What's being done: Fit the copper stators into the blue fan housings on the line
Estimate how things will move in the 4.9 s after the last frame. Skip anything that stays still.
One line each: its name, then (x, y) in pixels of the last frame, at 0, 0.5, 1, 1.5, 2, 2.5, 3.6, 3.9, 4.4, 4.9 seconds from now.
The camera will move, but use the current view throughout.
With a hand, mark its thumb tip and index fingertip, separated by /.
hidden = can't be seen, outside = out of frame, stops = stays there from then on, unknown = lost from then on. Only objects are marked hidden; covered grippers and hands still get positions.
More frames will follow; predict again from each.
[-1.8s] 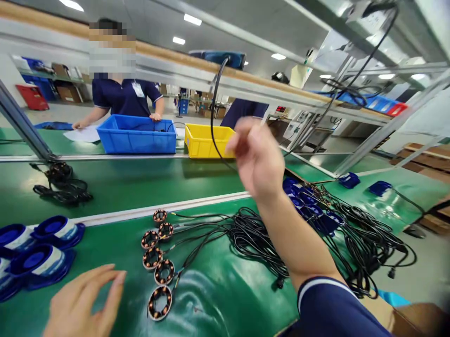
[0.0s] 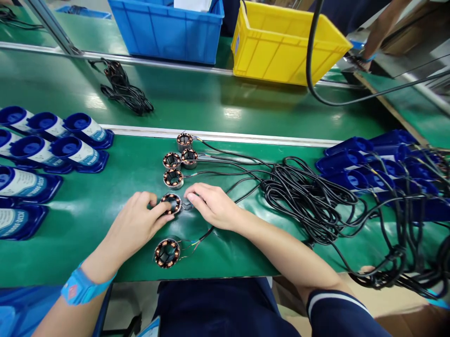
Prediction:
copper stator: (171, 204) (167, 214) (169, 222) (167, 225) stops
copper stator: (173, 178) (173, 178) (173, 178) (173, 178) (168, 189) (168, 201) stops
copper stator: (172, 161) (172, 161) (172, 161) (172, 161) (172, 161) (172, 161) (162, 185) (160, 188) (157, 192) (157, 192)
copper stator: (188, 157) (188, 157) (188, 157) (188, 157) (188, 157) (188, 157) (188, 157) (188, 157) (181, 167) (184, 170)
left hand: (170, 214)/(169, 207) (164, 225)/(165, 218) (164, 233)/(169, 227) (160, 235)/(167, 223) (163, 196)/(167, 193) (161, 203)/(168, 193) (157, 192)/(159, 190) (162, 173)/(171, 163) (179, 172)/(179, 174) (182, 177)/(181, 178)
right hand: (187, 195)/(183, 200) (184, 217)/(185, 215) (186, 209)/(186, 214) (191, 198)/(184, 202) (183, 180)/(185, 186) (189, 169)/(185, 178) (179, 172)/(183, 178) (203, 151)/(200, 154) (198, 159)/(195, 169) (194, 157)/(197, 164)

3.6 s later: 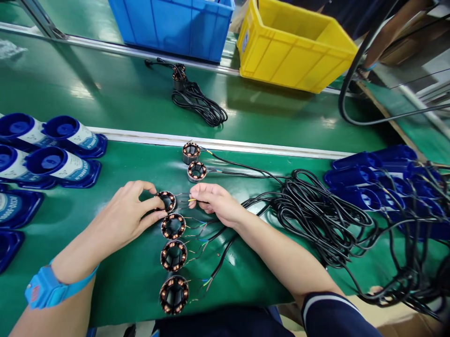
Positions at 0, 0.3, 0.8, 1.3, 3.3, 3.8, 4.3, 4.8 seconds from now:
copper stator: (196, 171) (196, 171) (188, 182) (192, 186) (185, 189) stops
small black cable bundle: (200, 104) (200, 104) (200, 104) (200, 104) hidden (258, 81) stops
pair of wired copper stators: (179, 75) (179, 75) (179, 75) (179, 75) (179, 75) (179, 75) (192, 77) (200, 78)
left hand: (162, 213)/(163, 208) (169, 194)/(179, 180) (187, 190)/(186, 190) (190, 195)/(188, 194) (173, 146)/(170, 139) (174, 148)/(171, 141) (176, 150)/(173, 141) (179, 150)/(175, 141)
right hand: (189, 194)/(193, 197) (220, 171)/(215, 173) (209, 175)/(206, 186) (207, 175)/(207, 182) unknown

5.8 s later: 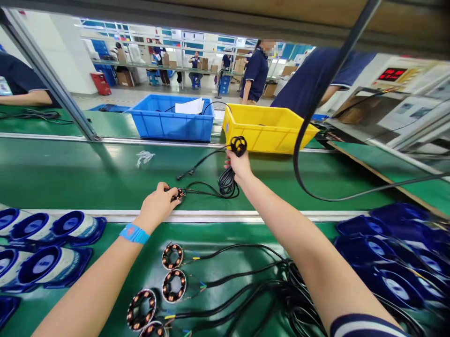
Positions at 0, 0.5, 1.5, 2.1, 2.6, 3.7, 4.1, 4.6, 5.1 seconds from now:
copper stator: (174, 286) (174, 286) (171, 308) stops
copper stator: (172, 256) (172, 256) (166, 284) (166, 288) (189, 274) (271, 255) (286, 258) (285, 251) (306, 246)
small black cable bundle: (233, 167) (236, 180) (243, 209) stops
pair of wired copper stators: (176, 195) (137, 215) (97, 270) stops
blue fan housing: (79, 227) (79, 227) (79, 227) (75, 233) (137, 232) (265, 262) (280, 263) (284, 258) (305, 255)
blue fan housing: (55, 266) (55, 266) (55, 266) (58, 274) (117, 296) (245, 271) (244, 284) (234, 278) (215, 260)
large black power cord bundle: (299, 300) (299, 300) outside outside stops
left hand: (178, 199)/(177, 195) (142, 229)/(143, 226) (160, 310)/(164, 301) (74, 249)/(60, 239) (130, 277)/(113, 252) (254, 244)/(254, 234) (249, 253)/(246, 233) (233, 282)/(229, 246) (215, 249)/(198, 212)

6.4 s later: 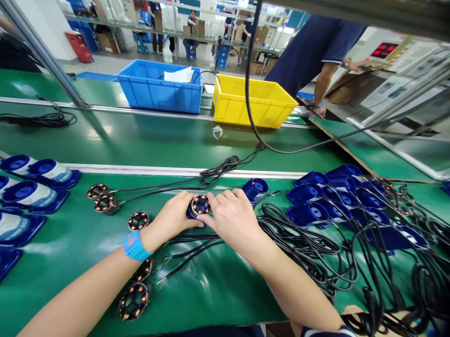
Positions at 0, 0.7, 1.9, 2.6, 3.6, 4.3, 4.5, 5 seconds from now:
copper stator: (142, 243) (142, 243) (142, 243) (142, 243) (142, 243) (142, 243) (143, 239) (157, 219)
copper stator: (139, 221) (139, 221) (139, 221) (188, 188) (192, 202) (213, 192) stops
copper stator: (200, 205) (201, 207) (260, 187) stops
blue fan housing: (197, 212) (199, 214) (257, 191) stops
blue fan housing: hidden hidden hidden (156, 213) (186, 207) (212, 195) stops
blue fan housing: hidden hidden hidden outside (19, 306) (97, 248) (106, 240) (156, 226)
right hand: (199, 217)/(211, 198) (207, 220)/(208, 198) (170, 224)/(164, 211) (189, 201)/(185, 194) (181, 212)/(189, 190) (162, 250)/(145, 232) (153, 250)/(142, 226) (158, 233)/(159, 207)

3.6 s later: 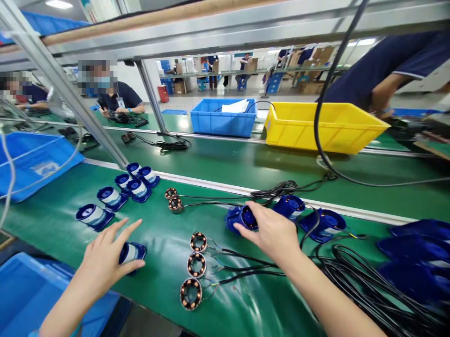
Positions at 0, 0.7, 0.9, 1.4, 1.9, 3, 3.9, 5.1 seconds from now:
copper stator: (197, 265) (197, 265) (197, 265) (197, 265) (197, 265) (196, 263) (220, 233) (224, 231)
copper stator: (199, 242) (199, 242) (200, 239) (217, 224) (218, 229) (245, 213) stops
copper stator: (247, 217) (272, 211) stops
blue fan housing: (241, 220) (268, 215) stops
blue fan housing: (131, 256) (171, 234) (177, 230) (212, 231) (216, 235) (243, 218) stops
blue fan housing: (148, 176) (148, 176) (148, 176) (148, 176) (148, 176) (141, 224) (215, 244) (224, 237)
blue fan housing: (138, 190) (138, 190) (138, 190) (138, 190) (138, 190) (130, 251) hidden (155, 250)
left hand: (141, 255)/(140, 223) (175, 241)/(170, 218) (181, 238)/(176, 215) (219, 242)/(217, 218) (197, 227)/(192, 196) (137, 232)/(135, 224) (214, 247)/(212, 228) (152, 261)/(149, 235)
right hand: (235, 224)/(244, 206) (216, 254)/(203, 233) (207, 252)/(200, 228) (217, 236)/(219, 214) (213, 244)/(220, 215) (208, 266)/(193, 262) (224, 244)/(223, 235) (184, 329)/(188, 270)

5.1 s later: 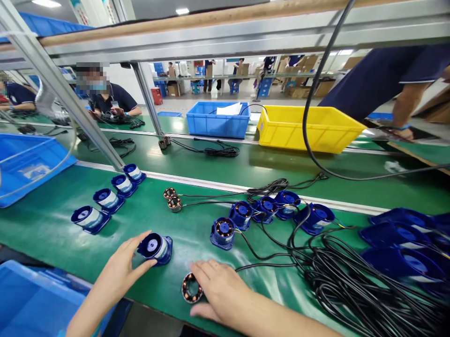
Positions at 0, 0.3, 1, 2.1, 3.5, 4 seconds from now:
copper stator: (193, 287) (202, 278) (208, 279) (215, 270) (271, 235) (317, 223)
blue fan housing: (155, 249) (177, 271) (206, 284) (224, 273) (279, 243) (327, 231)
large black power cord bundle: (355, 281) (355, 281) (355, 281) (395, 305) hidden hidden
left hand: (154, 259)/(150, 234) (176, 280)/(172, 252) (210, 296)/(206, 262) (214, 272)/(228, 241) (266, 254)/(271, 209) (315, 244)/(315, 198)
right hand: (189, 323)/(191, 266) (195, 310)/(201, 262) (203, 310)/(209, 251) (338, 318)/(350, 246) unknown

